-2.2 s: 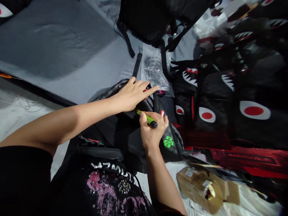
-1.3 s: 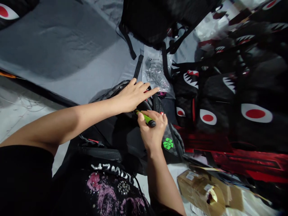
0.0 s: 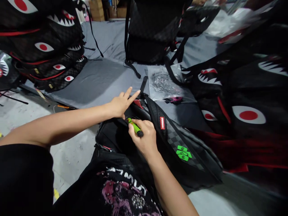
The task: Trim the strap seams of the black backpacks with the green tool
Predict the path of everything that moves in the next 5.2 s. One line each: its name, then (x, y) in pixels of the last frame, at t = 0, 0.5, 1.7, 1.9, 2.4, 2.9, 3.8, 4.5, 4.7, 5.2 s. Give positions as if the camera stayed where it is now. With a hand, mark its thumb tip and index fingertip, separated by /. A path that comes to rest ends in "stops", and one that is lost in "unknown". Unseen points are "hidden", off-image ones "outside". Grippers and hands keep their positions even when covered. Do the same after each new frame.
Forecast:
green pen-shaped trimming tool: (135, 127) (138, 126) (131, 120) (131, 120) (132, 120) (132, 120) (132, 120) (132, 119) (131, 117) (131, 116)
black checkered shark backpack: (151, 147) (153, 148) (150, 143) (149, 141) (146, 141) (143, 142) (141, 140) stops
left hand: (123, 118)/(139, 92) (121, 112)/(139, 94) (122, 111)/(131, 91) (122, 111)/(132, 90) (121, 111)/(131, 92) stops
right hand: (131, 125)/(130, 122) (133, 123)/(132, 121) (127, 119)/(126, 116) (128, 119)/(126, 116) (128, 119)/(128, 116) (128, 120)/(127, 116) (129, 120)/(126, 115) stops

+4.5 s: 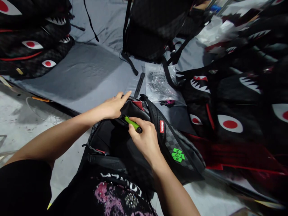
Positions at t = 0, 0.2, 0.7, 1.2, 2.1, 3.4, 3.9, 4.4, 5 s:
green pen-shaped trimming tool: (133, 124) (132, 122) (132, 121) (200, 117) (193, 110) hidden hidden (162, 116) (183, 129)
black checkered shark backpack: (140, 145) (141, 145) (145, 147) (151, 141) (152, 141) (132, 207) (127, 156) (125, 143) (126, 141)
small pink and black packet: hidden hidden hidden (172, 102) (170, 100) (141, 128) (132, 116) hidden hidden
left hand: (119, 112)/(131, 91) (119, 112)/(131, 91) (119, 111)/(129, 91) (119, 112)/(130, 92) (118, 111)/(130, 91) (124, 127)/(128, 125) (113, 121)/(108, 105) stops
right hand: (129, 124)/(125, 118) (129, 123)/(125, 118) (132, 124)/(126, 119) (172, 107)/(173, 104) (168, 107)/(170, 103) (158, 128)/(148, 126) (140, 118)/(136, 119) (133, 116)/(128, 117) (154, 122)/(149, 124)

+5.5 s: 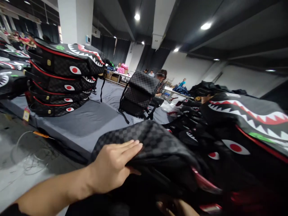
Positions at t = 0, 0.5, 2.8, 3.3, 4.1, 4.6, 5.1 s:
green pen-shaped trimming tool: hidden hidden outside hidden (187, 162) (145, 164) (164, 165)
black checkered shark backpack: (151, 162) (117, 124) (111, 102) stops
black checkered shark backpack: (248, 129) (248, 129) (268, 131) (287, 139) (125, 166) (130, 162) (130, 158)
left hand: (132, 163)/(143, 145) (111, 159)/(125, 151) (120, 150)/(122, 144) (150, 140)/(145, 126) (131, 168)/(139, 155) (126, 155)/(129, 150) (145, 152)/(147, 151)

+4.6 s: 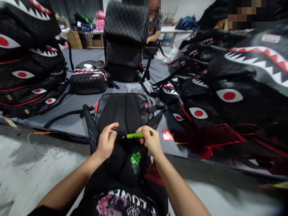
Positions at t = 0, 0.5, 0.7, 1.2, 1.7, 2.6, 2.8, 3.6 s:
green pen-shaped trimming tool: (137, 135) (159, 129) (163, 134) (157, 132) (157, 131) stops
black checkered shark backpack: (122, 137) (124, 132) (123, 134) (124, 131) (124, 130) (123, 129) (124, 129) (125, 134)
left hand: (116, 133)/(119, 126) (137, 122)/(140, 120) (149, 122)/(144, 120) (147, 122)/(141, 123) stops
right hand: (141, 125)/(137, 133) (155, 127)/(157, 122) (158, 127)/(159, 128) (151, 126)/(151, 129) (151, 125)/(150, 128) stops

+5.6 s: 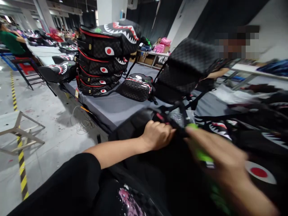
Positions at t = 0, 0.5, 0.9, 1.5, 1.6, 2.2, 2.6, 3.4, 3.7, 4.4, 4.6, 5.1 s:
green pen-shaped trimming tool: hidden (164, 147) (155, 139) (159, 145) (160, 144) (158, 138) (156, 140) (153, 138) (154, 138) (156, 142) stops
black checkered shark backpack: (158, 156) (145, 147) (152, 162) (152, 159) (152, 159) (147, 154) (147, 151) (145, 148) (145, 147) (150, 148) stops
left hand: (176, 130)/(165, 131) (159, 130)/(159, 129) (147, 127)/(157, 112) (145, 133)/(158, 117) (145, 132)/(158, 117) (147, 131)/(157, 118) (147, 131)/(157, 118) (147, 128)/(156, 117) (148, 128)/(156, 118) (151, 131)/(164, 119) (152, 132)/(164, 120) (154, 134)/(163, 120)

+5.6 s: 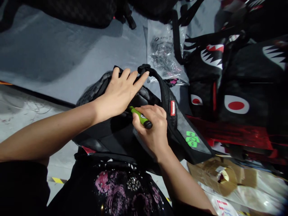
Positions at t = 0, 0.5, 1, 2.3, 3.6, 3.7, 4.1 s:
green pen-shaped trimming tool: (141, 117) (141, 116) (140, 114) (142, 115) (136, 127) (135, 126) (135, 123)
black checkered shark backpack: (133, 123) (133, 123) (133, 122) (133, 122) (150, 138) stops
left hand: (135, 103)/(149, 73) (132, 101)/(150, 71) (131, 99)/(147, 72) (131, 100)/(146, 70) (111, 111)/(133, 68) (109, 111)/(132, 68) (106, 104)/(131, 73)
right hand: (133, 113)/(131, 111) (133, 112)/(131, 110) (134, 112)/(132, 110) (134, 111)/(131, 109) (128, 126)/(127, 121) (128, 126)/(127, 121) (129, 123)/(127, 117)

